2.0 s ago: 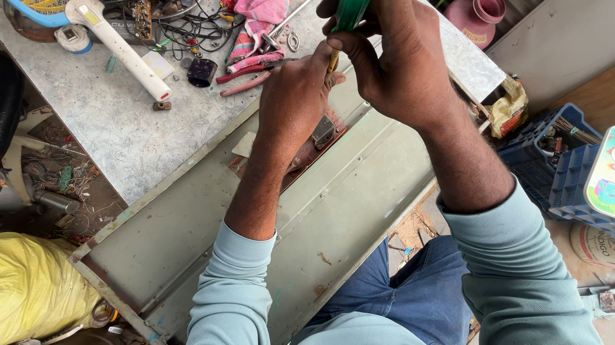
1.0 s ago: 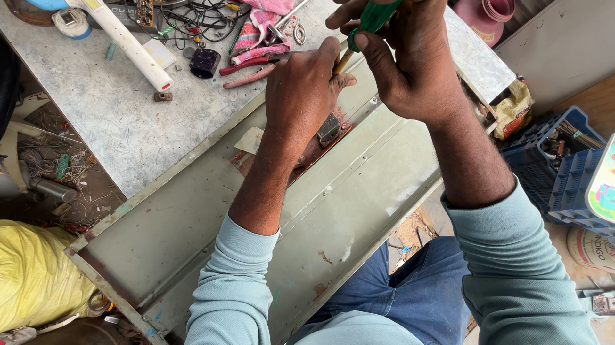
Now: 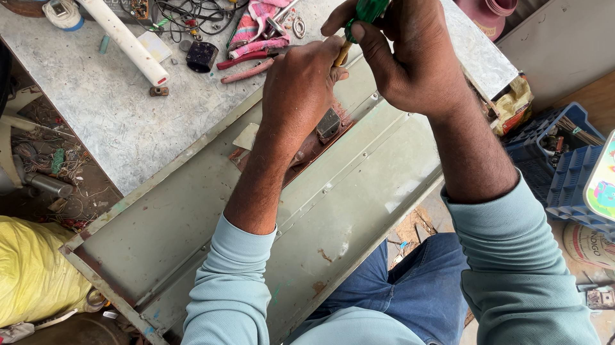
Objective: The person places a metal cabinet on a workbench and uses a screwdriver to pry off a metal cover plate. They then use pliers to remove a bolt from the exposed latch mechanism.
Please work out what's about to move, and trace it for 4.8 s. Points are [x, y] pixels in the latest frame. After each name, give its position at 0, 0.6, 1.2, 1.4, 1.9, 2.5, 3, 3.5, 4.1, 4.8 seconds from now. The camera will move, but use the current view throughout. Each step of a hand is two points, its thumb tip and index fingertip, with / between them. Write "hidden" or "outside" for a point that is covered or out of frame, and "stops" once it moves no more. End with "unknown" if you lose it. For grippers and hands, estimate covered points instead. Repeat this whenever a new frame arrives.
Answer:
green-handled screwdriver with long yellow shaft: [345, 48] [353, 49] [351, 49] [357, 56] [374, 11] [372, 49] [358, 24] [357, 33] [349, 35] [350, 31]
left hand: [348, 70]/[340, 49] [351, 70]/[343, 50] [352, 71]/[340, 56] [350, 75]/[345, 61] [349, 51]/[344, 49] [361, 47]/[361, 40] [337, 38]/[340, 41] [356, 40]/[338, 37] [366, 46]/[341, 42] [355, 42]/[344, 18]
right hand: [366, 25]/outside outside/[385, 6] outside/[399, 11] outside/[434, 10] outside/[409, 0] outside outside outside outside [342, 7]/outside

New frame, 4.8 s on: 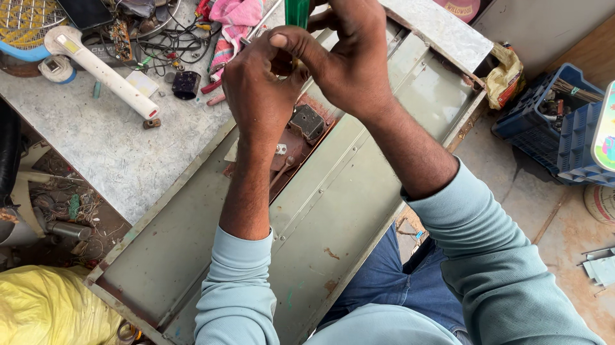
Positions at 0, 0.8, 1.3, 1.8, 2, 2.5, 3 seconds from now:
green-handled screwdriver with long yellow shaft: [296, 53] [293, 55] [287, 52] [246, 43] [243, 39] [149, 51] [212, 37]
left hand: [308, 59]/[291, 40] [311, 67]/[294, 64] [297, 69]/[284, 66] [268, 50]/[254, 50] [265, 48]/[249, 49] [185, 45]/[178, 54] [227, 49]/[223, 52]
right hand: [278, 37]/[290, 1] [297, 46]/[293, 14] [313, 42]/[308, 20] [310, 101]/[311, 94] [308, 107]/[304, 101] [266, 57]/[261, 47] [303, 48]/[302, 38]

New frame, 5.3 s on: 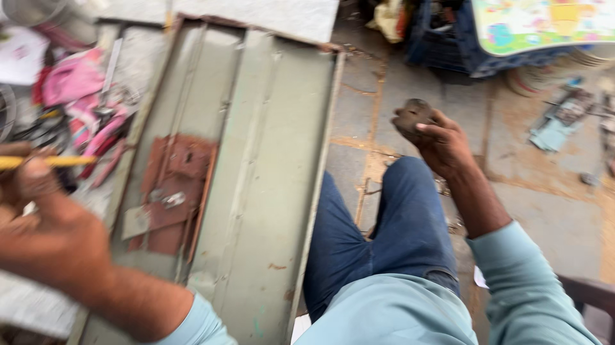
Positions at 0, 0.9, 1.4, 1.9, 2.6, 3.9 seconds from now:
green-handled screwdriver with long yellow shaft: [19, 163] [153, 211] outside outside [289, 228] [297, 235]
dark metal lock cover: [414, 120] [184, 213] [19, 135] [2, 167] stops
left hand: [17, 159]/[19, 155] [188, 230]/[160, 204] [33, 140]/[33, 152] outside [273, 234]/[283, 221] [257, 257]/[252, 246]
right hand: [418, 128]/[410, 104] [211, 195]/[195, 164] [267, 172]/[265, 143] [293, 177]/[290, 149] [332, 231]/[322, 207] [348, 222]/[340, 205]

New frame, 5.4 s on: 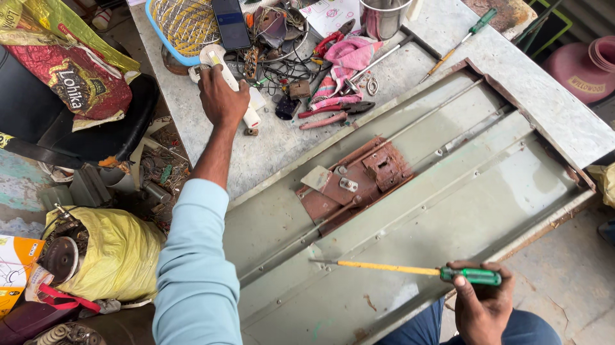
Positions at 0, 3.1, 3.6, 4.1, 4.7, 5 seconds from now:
green-handled screwdriver with long yellow shaft: [408, 269] hidden hidden hidden [425, 286] [482, 284]
black smartphone: [231, 23] [229, 31] [209, 11] [228, 15] [222, 57] [222, 57]
left hand: [243, 84]/[221, 69] [236, 61]/[208, 53] [226, 40]/[192, 35] [244, 56]/[212, 44] [293, 190]/[279, 175] [316, 227]/[311, 219]

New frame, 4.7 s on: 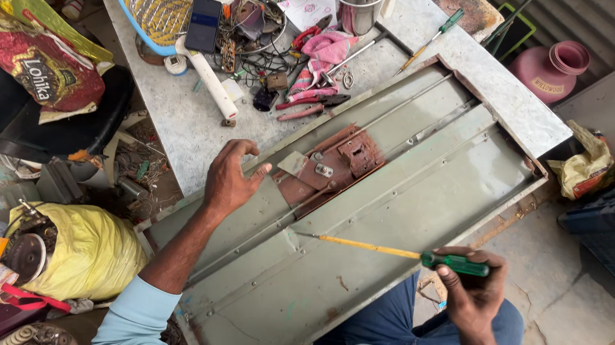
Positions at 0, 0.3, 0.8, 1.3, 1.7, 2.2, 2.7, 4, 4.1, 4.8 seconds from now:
green-handled screwdriver with long yellow shaft: [392, 251] [437, 226] [454, 211] [477, 245] [454, 254] [437, 245] [439, 235] [535, 277] [523, 276] [447, 188]
gray-green metal cabinet door: [334, 200] [334, 200] [334, 200] [334, 200] [334, 200] [338, 208] [339, 210] [338, 215] [338, 216] [335, 204]
left hand: [269, 166]/[255, 152] [290, 198]/[286, 191] [277, 197]/[273, 187] [277, 209]/[267, 188] [283, 208]/[270, 187] [300, 211]/[274, 187] [303, 213]/[278, 185] [292, 201]/[281, 187] [292, 201]/[281, 187] [289, 196]/[280, 183]
right hand: [443, 267]/[470, 257] [495, 258]/[552, 254] [506, 247]/[563, 255] [539, 279]/[578, 280] [509, 281]/[555, 289] [481, 267]/[524, 273] [474, 249]/[511, 245] [602, 281]/[595, 284] [595, 282]/[587, 284] [459, 223]/[480, 235]

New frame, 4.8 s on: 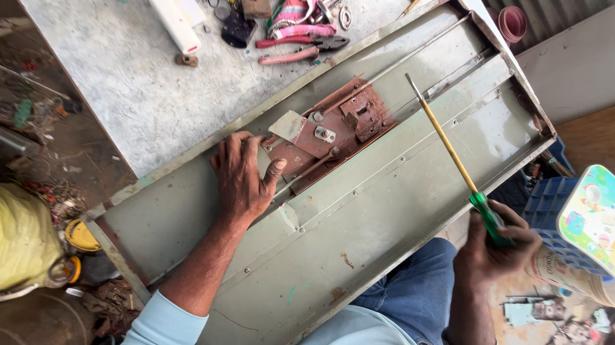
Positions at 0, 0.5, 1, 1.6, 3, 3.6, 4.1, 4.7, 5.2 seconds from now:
green-handled screwdriver with long yellow shaft: [459, 166] [431, 138] [427, 139] [513, 159] stops
red-handled pliers: [299, 48] [299, 48] [299, 48] [314, 38] [435, 138] [435, 128] [430, 112] [410, 107] [404, 101]
gray-green metal cabinet door: [333, 172] [352, 169] stops
left hand: [285, 162]/[264, 139] [301, 151]/[278, 121] [309, 160]/[275, 121] [299, 157]/[267, 118] [300, 143]/[267, 105] [443, 121]/[434, 87] [426, 91]/[422, 76] [408, 91]/[397, 80] [402, 100]/[389, 83]
right hand: [481, 211]/[504, 227] [419, 209]/[424, 199] [403, 207]/[415, 195] [302, 41]/[298, 26] [464, 112]/[475, 102] [452, 95]/[473, 55] [429, 151]/[447, 77] [414, 132]/[422, 66] [408, 113]/[427, 60]

